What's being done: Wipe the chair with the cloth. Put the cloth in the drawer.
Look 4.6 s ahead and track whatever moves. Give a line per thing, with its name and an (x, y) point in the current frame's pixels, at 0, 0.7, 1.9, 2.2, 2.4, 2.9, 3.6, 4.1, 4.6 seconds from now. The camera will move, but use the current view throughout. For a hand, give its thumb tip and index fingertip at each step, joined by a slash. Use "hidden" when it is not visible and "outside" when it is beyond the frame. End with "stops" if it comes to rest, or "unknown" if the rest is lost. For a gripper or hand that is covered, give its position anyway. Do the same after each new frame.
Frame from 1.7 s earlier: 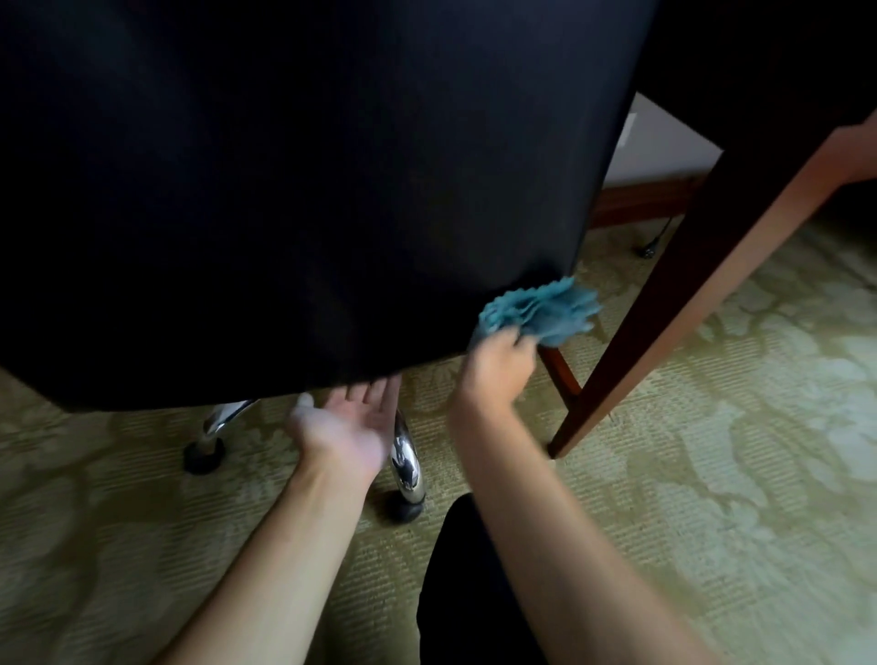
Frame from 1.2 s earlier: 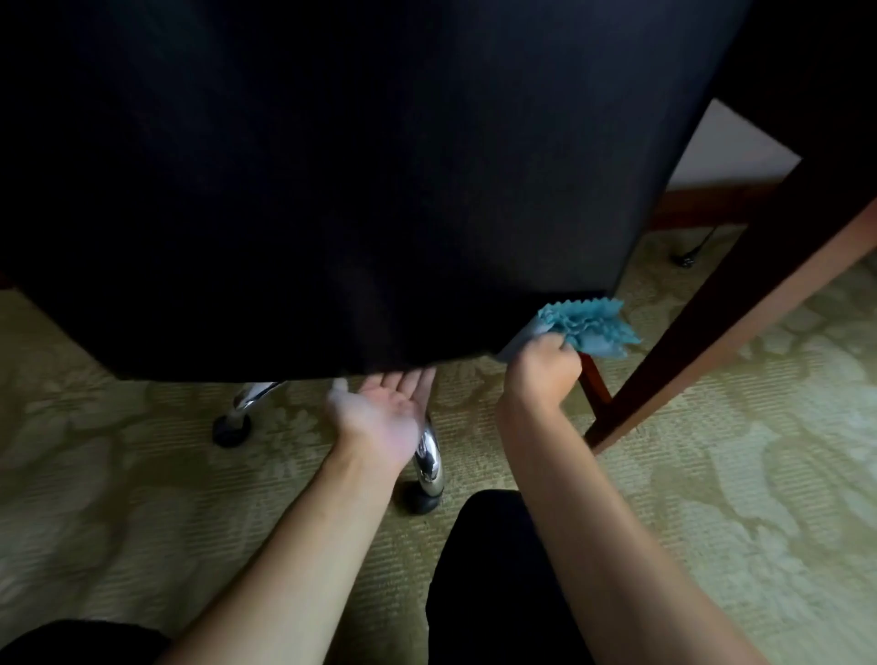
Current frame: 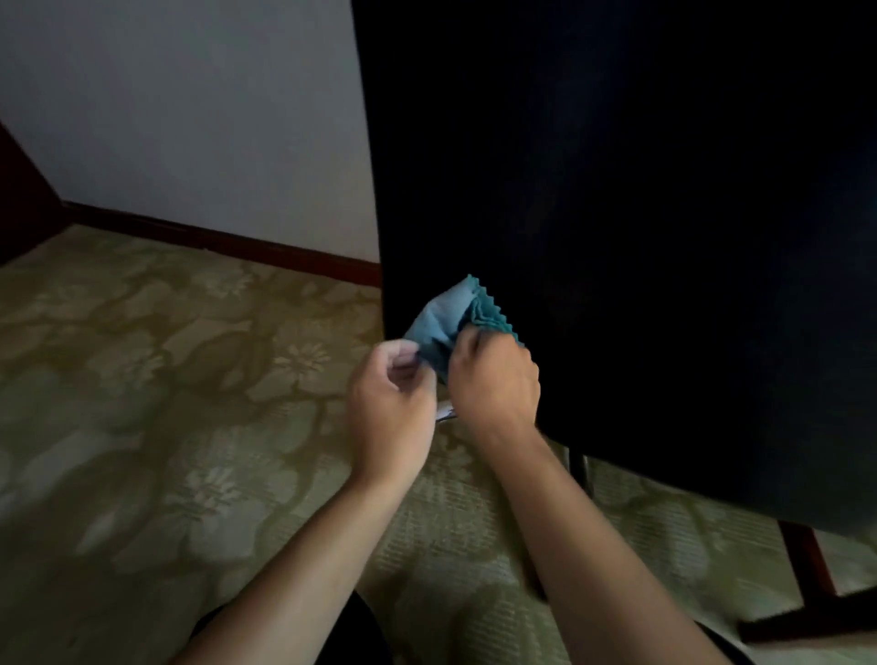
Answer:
teal blue cloth: (454, 319) outside outside hidden hidden hidden hidden hidden outside
left hand: (424, 363)/(421, 350) outside outside unknown
right hand: (468, 327)/(465, 367) outside outside unknown

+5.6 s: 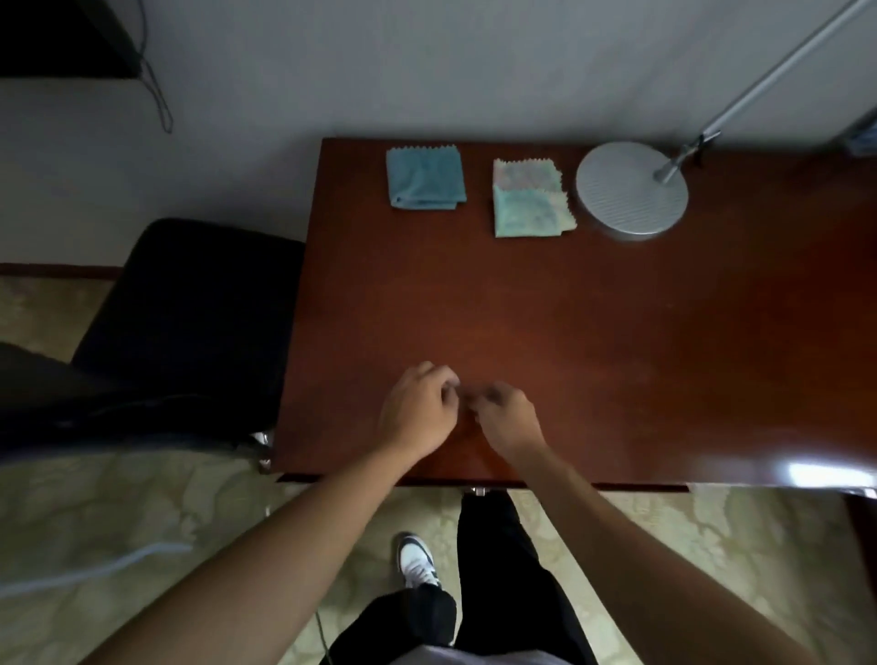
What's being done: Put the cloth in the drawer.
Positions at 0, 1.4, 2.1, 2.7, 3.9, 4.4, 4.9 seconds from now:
pale green and pink cloth: (530, 197) (530, 197) (530, 197) (530, 201) (656, 516) (591, 550) (490, 555)
wooden desk drawer: (480, 487) (477, 508) (490, 527) stops
left hand: (448, 386)/(458, 384) (445, 540)/(445, 523) (489, 320)/(496, 320) (508, 215)/(503, 211) (691, 563)/(667, 503) (592, 502)/(572, 520) (489, 544)/(453, 506)
right hand: (477, 403)/(468, 400) (485, 544)/(489, 540) (534, 324)/(517, 316) (561, 233)/(557, 218) (657, 451)/(632, 471) (626, 436)/(591, 422) (567, 490)/(542, 473)

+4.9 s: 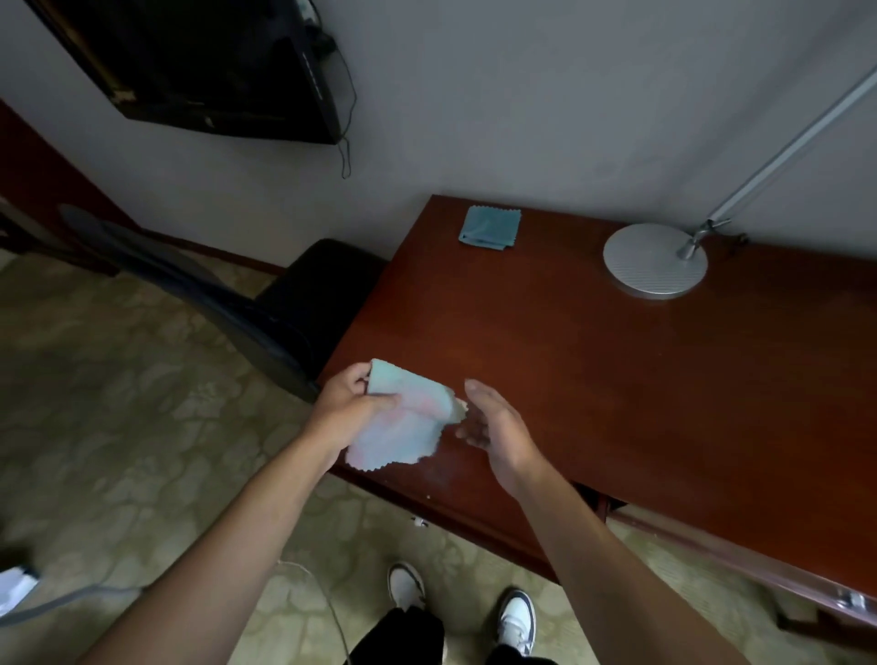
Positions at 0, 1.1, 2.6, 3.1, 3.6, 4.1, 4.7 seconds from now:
teal blue cloth: (489, 228) (489, 228) (489, 228) (489, 228) (493, 228) (461, 279) (400, 468)
pale green and pink cloth: (403, 415) (375, 429) (368, 414) stops
left hand: (399, 396)/(389, 371) (357, 419)/(365, 416) (395, 335)/(399, 334) (467, 244)/(450, 240) (483, 233)/(471, 237) (456, 270)/(455, 264) (379, 449)/(377, 448)
right hand: (463, 389)/(458, 385) (393, 449)/(399, 450) (421, 371)/(414, 369) (492, 252)/(495, 246) (505, 249)/(508, 245) (473, 281)/(477, 279) (415, 474)/(418, 456)

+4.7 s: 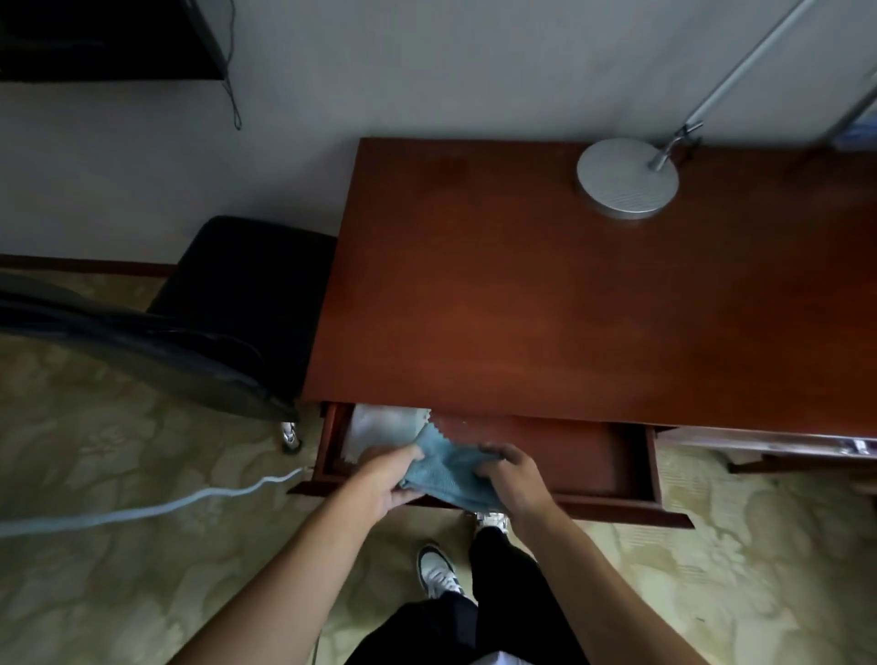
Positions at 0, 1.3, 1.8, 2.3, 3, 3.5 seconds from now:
teal blue cloth: (451, 470) (451, 421) stops
wooden desk drawer: (493, 466) (489, 446) (492, 438) stops
left hand: (425, 459)/(421, 457) (410, 435)/(418, 434) (329, 417)/(291, 403) (294, 415)/(281, 430) (307, 434)/(301, 415) (311, 447)/(322, 453)
right hand: (477, 473)/(472, 451) (486, 458)/(482, 464) (479, 438)/(475, 444) (474, 452)/(472, 457) (461, 455)/(460, 456) (465, 454)/(463, 455)

